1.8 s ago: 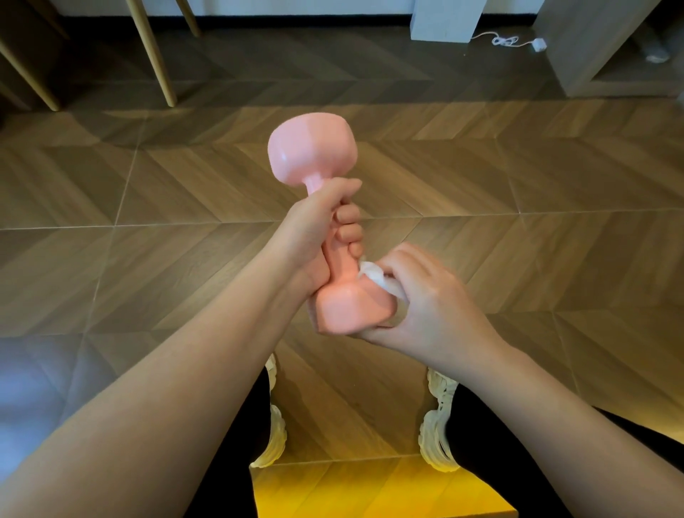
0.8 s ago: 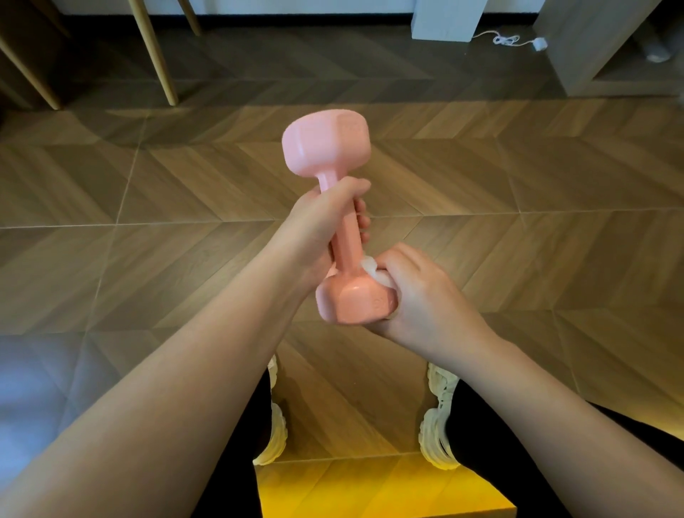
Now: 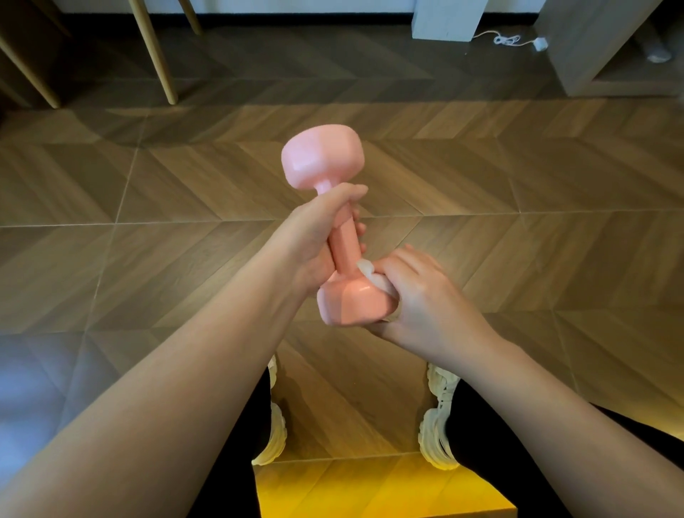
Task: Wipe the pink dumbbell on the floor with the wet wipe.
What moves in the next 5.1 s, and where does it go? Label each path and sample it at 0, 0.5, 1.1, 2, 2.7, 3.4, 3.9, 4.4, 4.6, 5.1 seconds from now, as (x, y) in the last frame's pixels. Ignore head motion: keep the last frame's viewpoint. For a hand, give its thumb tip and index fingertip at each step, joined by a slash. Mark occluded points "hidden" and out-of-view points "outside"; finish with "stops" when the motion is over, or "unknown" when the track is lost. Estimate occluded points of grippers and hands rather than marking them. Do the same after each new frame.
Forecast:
pink dumbbell: (341, 230) (334, 237) (341, 236) (343, 232) (335, 236) (352, 235) (334, 270) (344, 277) (346, 276) (339, 279)
white wet wipe: (375, 277) (369, 281) (373, 280) (370, 276) (362, 275) (369, 280) (438, 223) (410, 208) (408, 208) (402, 223)
left hand: (367, 194)/(355, 206) (369, 202)/(355, 214) (371, 206)/(352, 215) (372, 206)/(357, 215) (373, 198)/(351, 211) (356, 148)/(374, 205) (369, 204)/(364, 244) (398, 240)/(389, 254) (411, 250)/(398, 250) (408, 259)/(391, 247)
right hand: (363, 317)/(374, 284) (352, 327)/(371, 291) (360, 325)/(367, 285) (357, 324)/(367, 290) (352, 331)/(366, 295) (363, 328)/(363, 306) (447, 228)/(432, 233) (426, 227)/(396, 207) (430, 224)/(400, 201) (430, 227)/(395, 211)

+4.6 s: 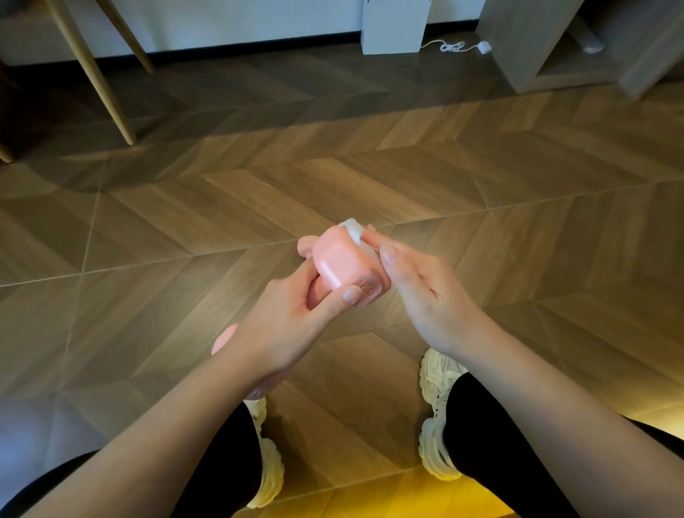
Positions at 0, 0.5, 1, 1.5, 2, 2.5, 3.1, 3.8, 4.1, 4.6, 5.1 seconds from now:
pink dumbbell: (299, 312) (297, 314) (299, 314) (299, 317) (297, 310) (304, 304) (302, 308) (303, 294) (305, 300) (307, 302) (300, 292)
white wet wipe: (356, 233) (354, 247) (356, 242) (358, 247) (356, 261) (390, 226) (350, 234) (390, 260) (376, 227) (372, 228) (376, 238)
left hand: (358, 279)/(353, 276) (360, 287)/(349, 271) (362, 286)/(346, 282) (356, 275)/(335, 291) (347, 258)/(325, 286) (356, 256)/(339, 269) (355, 260)/(339, 276) (345, 258)/(331, 275) (366, 290)/(339, 280) (367, 297)/(340, 285) (338, 256)/(328, 275)
right hand: (379, 247)/(348, 226) (380, 250)/(346, 236) (379, 247)/(345, 230) (383, 248)/(347, 234) (387, 252)/(354, 234) (397, 232)/(398, 225) (384, 249)/(351, 228) (401, 240)/(366, 222) (401, 239)/(362, 219) (397, 243)/(359, 223) (392, 256)/(357, 229)

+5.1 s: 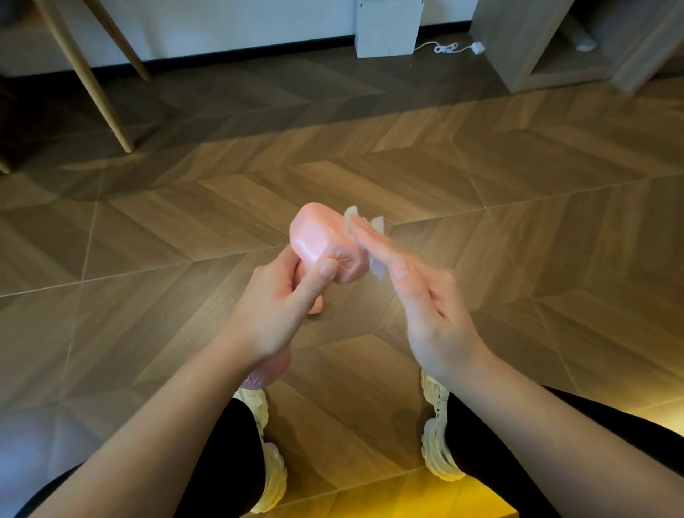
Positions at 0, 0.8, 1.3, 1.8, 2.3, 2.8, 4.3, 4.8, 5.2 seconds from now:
pink dumbbell: (296, 296) (310, 305) (303, 308) (287, 310) (297, 249) (244, 262) (228, 257) (239, 254) (233, 264)
white wet wipe: (370, 240) (365, 224) (357, 230) (344, 236) (331, 243) (317, 250) (334, 280) (339, 282) (323, 276)
left hand: (332, 259)/(324, 278) (362, 278)/(345, 285) (349, 273)/(335, 290) (360, 342)/(330, 296) (307, 231)/(325, 271) (241, 220)/(230, 243) (234, 211)/(217, 237) (249, 209)/(237, 234) (238, 224)/(226, 247)
right hand: (386, 258)/(351, 232) (395, 235)/(355, 219) (383, 248)/(347, 230) (345, 304)/(340, 291) (364, 255)/(355, 260) (310, 290)/(305, 260) (303, 272)/(283, 280) (315, 269)/(293, 274) (309, 262)/(292, 274)

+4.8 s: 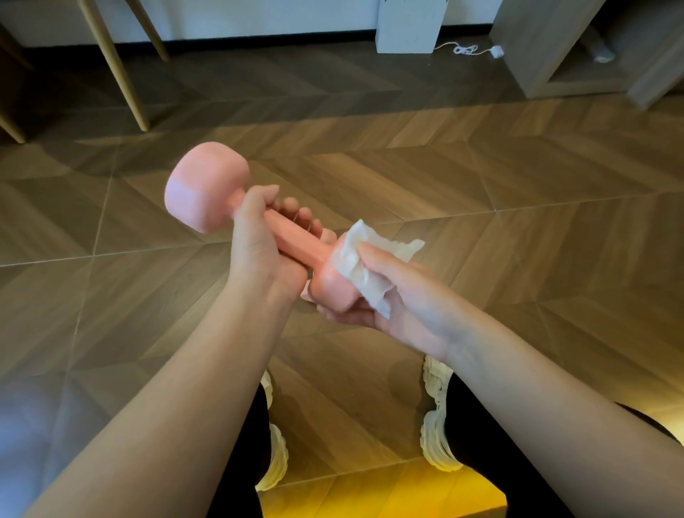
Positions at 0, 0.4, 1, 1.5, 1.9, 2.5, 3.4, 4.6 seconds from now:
pink dumbbell: (276, 230) (267, 240) (270, 240) (271, 243) (272, 237) (277, 233) (276, 241) (271, 240)
white wet wipe: (369, 264) (353, 257) (355, 276) (352, 281) (355, 269) (364, 274) (356, 275) (352, 270)
left hand: (287, 187)/(279, 209) (273, 202)/(262, 223) (271, 202)/(258, 222) (273, 205)/(259, 222) (272, 198)/(258, 218) (281, 193)/(267, 216) (277, 190)/(267, 216) (278, 199)/(266, 219)
right hand: (349, 249)/(323, 254) (342, 243)/(320, 255) (344, 265)/(327, 247) (335, 270)/(325, 243) (350, 245)/(323, 247) (353, 240)/(316, 262) (333, 273)/(321, 249) (337, 247)/(342, 257)

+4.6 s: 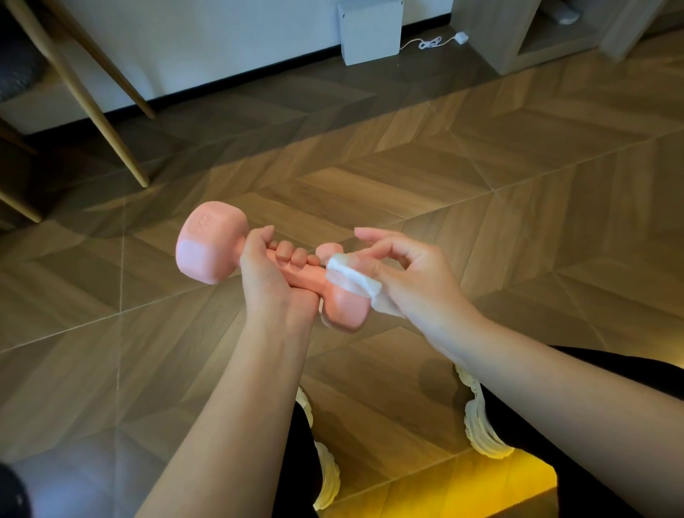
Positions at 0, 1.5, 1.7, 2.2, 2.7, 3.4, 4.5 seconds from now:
white wet wipe: (360, 281) (369, 269) (353, 295) (348, 287) (345, 290) (355, 271) (376, 271)
left hand: (280, 229)/(273, 250) (270, 218)/(265, 241) (269, 212)/(271, 238) (271, 226)/(265, 248) (276, 223)/(269, 245) (272, 222)/(266, 245) (282, 217)/(283, 241)
right hand: (341, 263)/(348, 271) (356, 249)/(323, 263) (335, 283)/(329, 261) (331, 268)/(327, 263) (327, 277)/(329, 255) (343, 250)/(333, 258) (361, 254)/(329, 269)

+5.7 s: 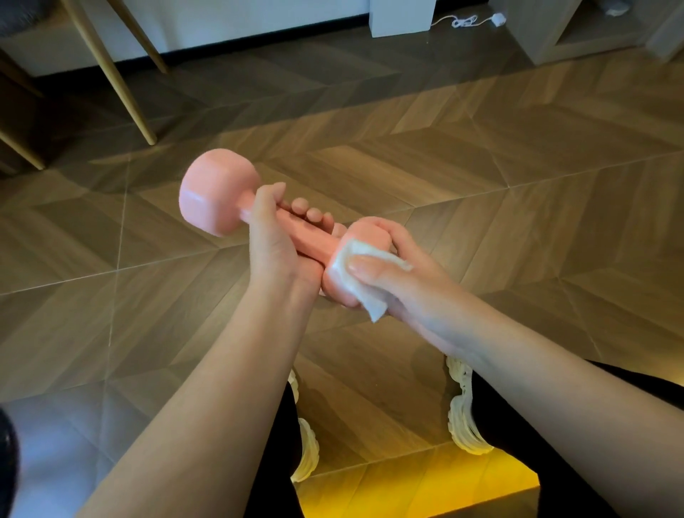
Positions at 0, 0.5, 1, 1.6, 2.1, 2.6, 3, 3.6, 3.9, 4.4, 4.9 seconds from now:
pink dumbbell: (293, 229) (290, 234) (286, 233) (286, 227) (291, 220) (292, 226) (330, 241) (311, 250) (320, 248) stops
white wet wipe: (362, 274) (371, 267) (375, 272) (382, 269) (386, 257) (388, 259) (382, 295) (370, 296) (383, 297) (373, 294) (367, 294)
left hand: (291, 185)/(286, 208) (293, 192)/(282, 217) (288, 191)/(278, 214) (283, 185)/(272, 213) (296, 173)/(285, 201) (299, 184)/(286, 204) (358, 207)/(336, 228) (333, 214)/(315, 231) (341, 213)/(321, 229) (344, 200)/(327, 222) (342, 192)/(326, 206)
right hand: (345, 266)/(345, 233) (359, 247)/(342, 232) (353, 261)/(332, 243) (371, 251)/(348, 225) (367, 239)/(330, 252) (361, 230)/(336, 248) (354, 283)/(335, 284) (375, 339)/(349, 288) (364, 321)/(374, 292) (360, 321)/(363, 291) (371, 332)/(359, 291)

